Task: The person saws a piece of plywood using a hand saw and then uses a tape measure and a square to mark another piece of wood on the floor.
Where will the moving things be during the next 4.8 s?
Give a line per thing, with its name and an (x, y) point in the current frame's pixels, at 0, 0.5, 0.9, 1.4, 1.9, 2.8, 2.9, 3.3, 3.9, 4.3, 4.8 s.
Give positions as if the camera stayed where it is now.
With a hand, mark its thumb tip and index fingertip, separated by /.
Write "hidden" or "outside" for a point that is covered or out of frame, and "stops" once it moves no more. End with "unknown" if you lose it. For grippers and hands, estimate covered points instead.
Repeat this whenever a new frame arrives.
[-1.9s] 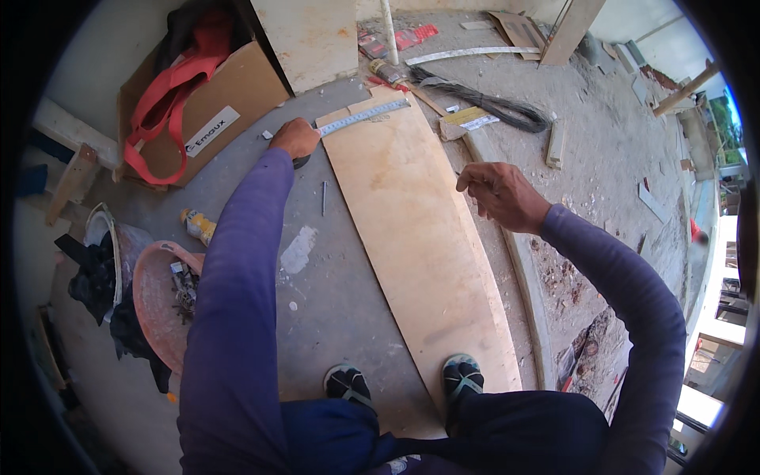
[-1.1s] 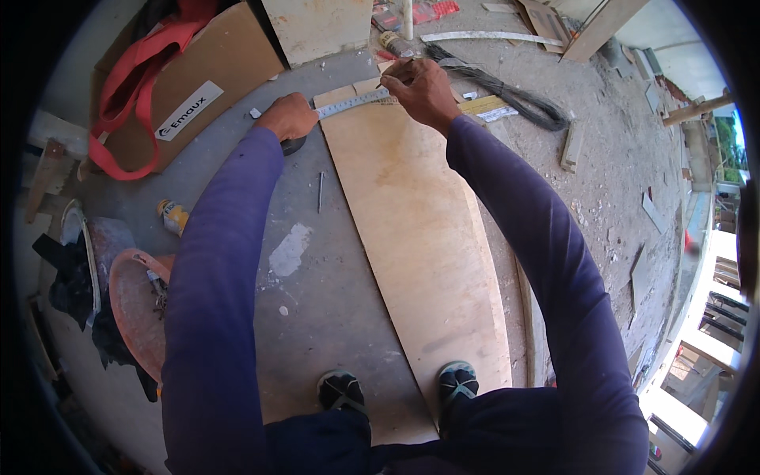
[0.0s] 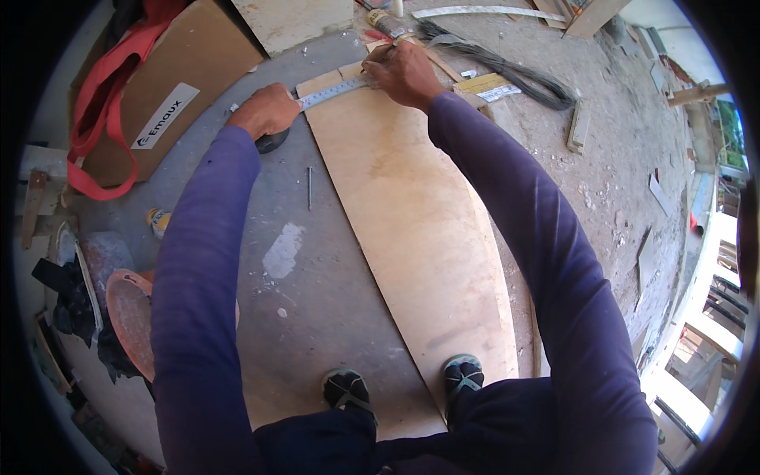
yellow and black tape measure: (273, 138) (274, 142) (272, 141) (274, 142) (270, 144) (274, 140) (273, 138) (242, 143) (221, 163) (224, 163) (216, 160)
thin dark pencil: (380, 56) (380, 57) (383, 57) (381, 60) (378, 59) (399, 139) (379, 180) (372, 174) (374, 173) (376, 173) (425, 265)
left hand: (298, 104)/(279, 121) (298, 106)/(281, 111) (297, 106)/(280, 113) (299, 102)/(284, 113) (295, 107)/(280, 110) (298, 101)/(285, 113) (297, 102)/(283, 117) (273, 106)/(258, 128) (246, 133)/(234, 152) (247, 132)/(235, 152) (235, 121)/(228, 140)
right hand: (364, 66)/(368, 65) (365, 66)/(369, 66) (366, 65)/(367, 63) (362, 70)/(369, 68) (364, 65)/(368, 64) (388, 127)/(383, 119) (379, 178)/(363, 167) (375, 182)/(359, 169) (379, 182)/(361, 167) (377, 181)/(361, 167) (423, 253)/(415, 236)

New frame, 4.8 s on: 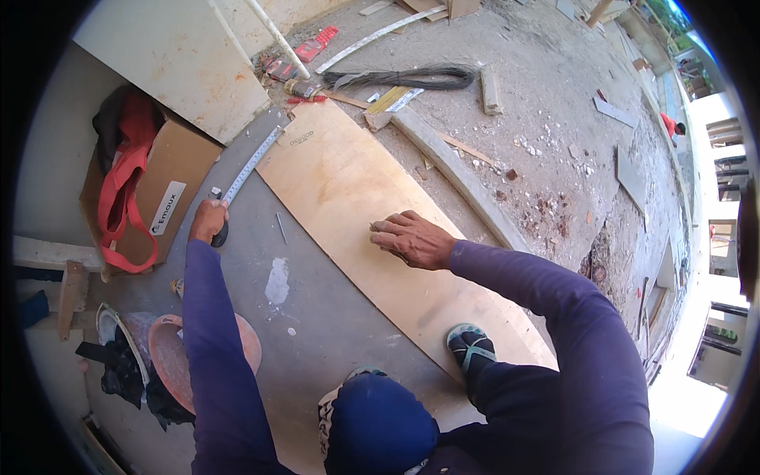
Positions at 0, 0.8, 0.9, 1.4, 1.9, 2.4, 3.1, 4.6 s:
yellow and black tape measure: (221, 232) (369, 244) (360, 238) (341, 222) (425, 281) (506, 411) (489, 443) (497, 440)
thin dark pencil: (389, 255) (486, 346) (486, 369) (512, 370) (529, 371) (545, 402) (518, 414) (523, 422)
left hand: (226, 199)/(225, 215) (385, 217)/(376, 215) (379, 212)/(369, 210) (364, 196)/(353, 198) (451, 276)/(432, 280) (515, 396)/(503, 403) (487, 430)/(481, 435) (496, 430)/(494, 428)
right hand: (386, 247)/(376, 237) (481, 348)/(470, 357) (473, 375)/(462, 384) (479, 388)/(460, 392) (533, 370)/(522, 367) (548, 396)/(537, 397) (521, 412)/(515, 412) (525, 417)/(524, 413)

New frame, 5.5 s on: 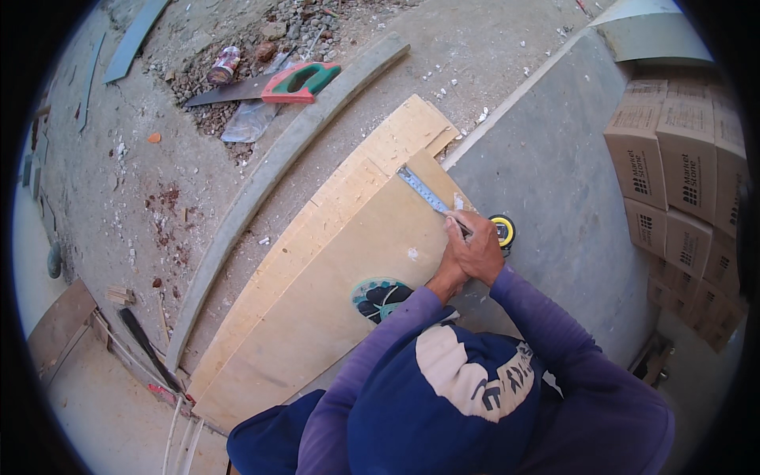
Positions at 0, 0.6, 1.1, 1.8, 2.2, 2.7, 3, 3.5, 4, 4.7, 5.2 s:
yellow and black tape measure: (501, 230) (499, 229) (495, 222) (220, 292) (220, 336) (234, 343) stops
thin dark pencil: (462, 226) (455, 228) (529, 185) (450, 215) (460, 214) (456, 213) stops
left hand: (480, 237)/(478, 225) (479, 239)/(474, 223) (474, 234)/(478, 246) (212, 265)/(224, 268) (230, 317)/(229, 328) (245, 330)/(244, 336) stops
right hand: (451, 223)/(451, 218) (445, 224)/(446, 218) (531, 190)/(522, 178) (448, 217)/(448, 210) (449, 211)/(450, 209) stops

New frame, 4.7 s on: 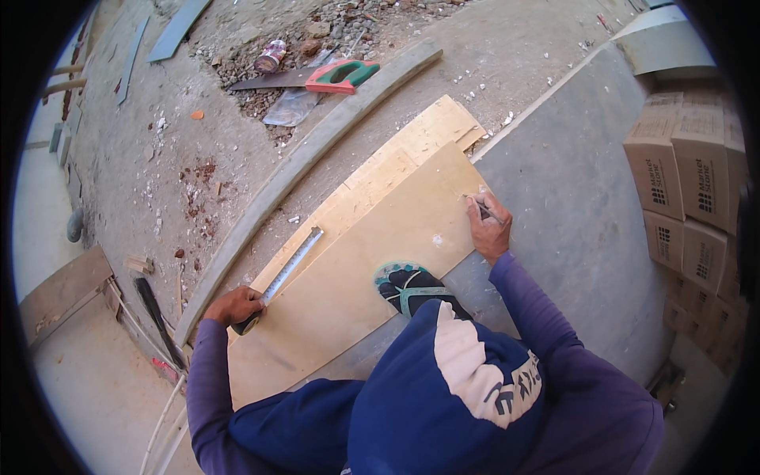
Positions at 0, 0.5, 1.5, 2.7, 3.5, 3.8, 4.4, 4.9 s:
yellow and black tape measure: (246, 322) (247, 322) (280, 372) (294, 406) stops
thin dark pencil: (480, 205) (478, 208) (321, 291) hidden hidden hidden hidden (380, 138)
long grey straightedge bar: (285, 173) (285, 173) (285, 173) (285, 173) (285, 173) (293, 179) (290, 182) (277, 208)
left hand: (261, 307)/(260, 314) (261, 307)/(259, 313) (287, 366)/(284, 372) (266, 312)/(259, 311) (236, 309)/(227, 304) (238, 274)/(216, 261) (230, 280)/(216, 263) (223, 316)/(210, 300)
right hand: (468, 202)/(470, 202) (469, 203)/(471, 206) (317, 308)/(329, 295) (392, 305)/(403, 291) (344, 321)/(353, 310) (362, 324)/(369, 314) (358, 323)/(362, 312) (373, 168)/(364, 131)

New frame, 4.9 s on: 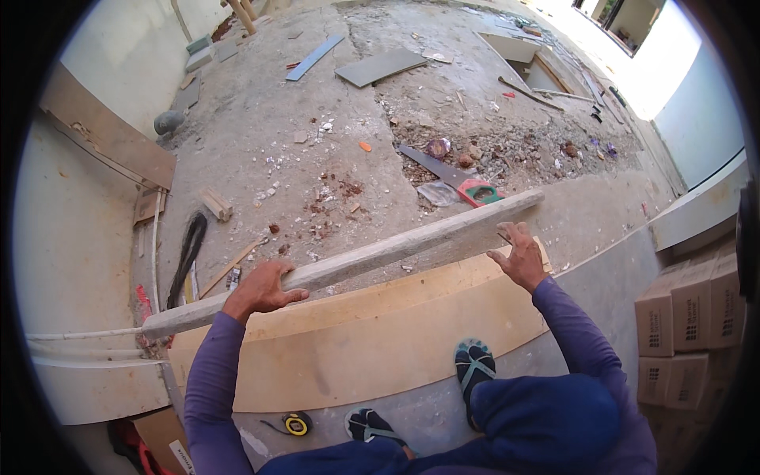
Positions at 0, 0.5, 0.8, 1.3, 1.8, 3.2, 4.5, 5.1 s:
long grey straightedge bar: (362, 260) (366, 280) (365, 286) (376, 303) (380, 348) (393, 348) (401, 369) (399, 370)
left hand: (303, 298)/(292, 280) (312, 327)/(294, 298) (305, 332)/(290, 303) (293, 356)/(281, 330) (285, 392)/(276, 369) (259, 395)/(245, 363) (245, 401)/(241, 377) (249, 400)/(245, 376)
right hand: (491, 257)/(499, 230) (503, 245)/(495, 216) (497, 243)/(489, 222) (502, 260)/(497, 241) (496, 315)/(491, 293) (541, 303)/(545, 265) (550, 318)/(551, 296) (547, 316)/(549, 295)

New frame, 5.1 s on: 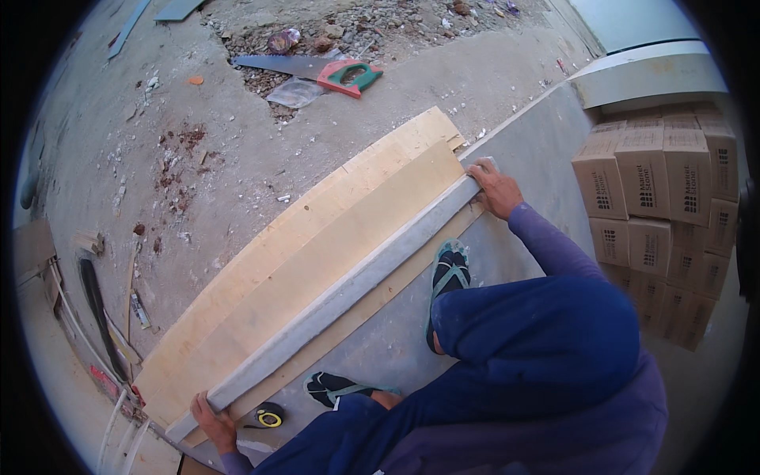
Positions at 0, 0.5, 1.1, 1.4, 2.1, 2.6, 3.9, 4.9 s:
long grey straightedge bar: (336, 298) (332, 305) (290, 336) (292, 333) (283, 348) (278, 350) (330, 317) (328, 312)
left hand: (223, 410)/(204, 392) (226, 412)/(207, 392) (227, 407)/(201, 395) (228, 407)/(203, 393) (208, 420)/(184, 415) (181, 409)/(188, 429) (176, 412)/(190, 424) (177, 417)/(186, 428)
right hand: (475, 195)/(471, 171) (478, 193)/(471, 169) (482, 185)/(472, 164) (486, 186)/(476, 162) (476, 208)/(469, 182) (488, 181)/(496, 171) (475, 182)/(485, 196) (469, 172)/(476, 187)

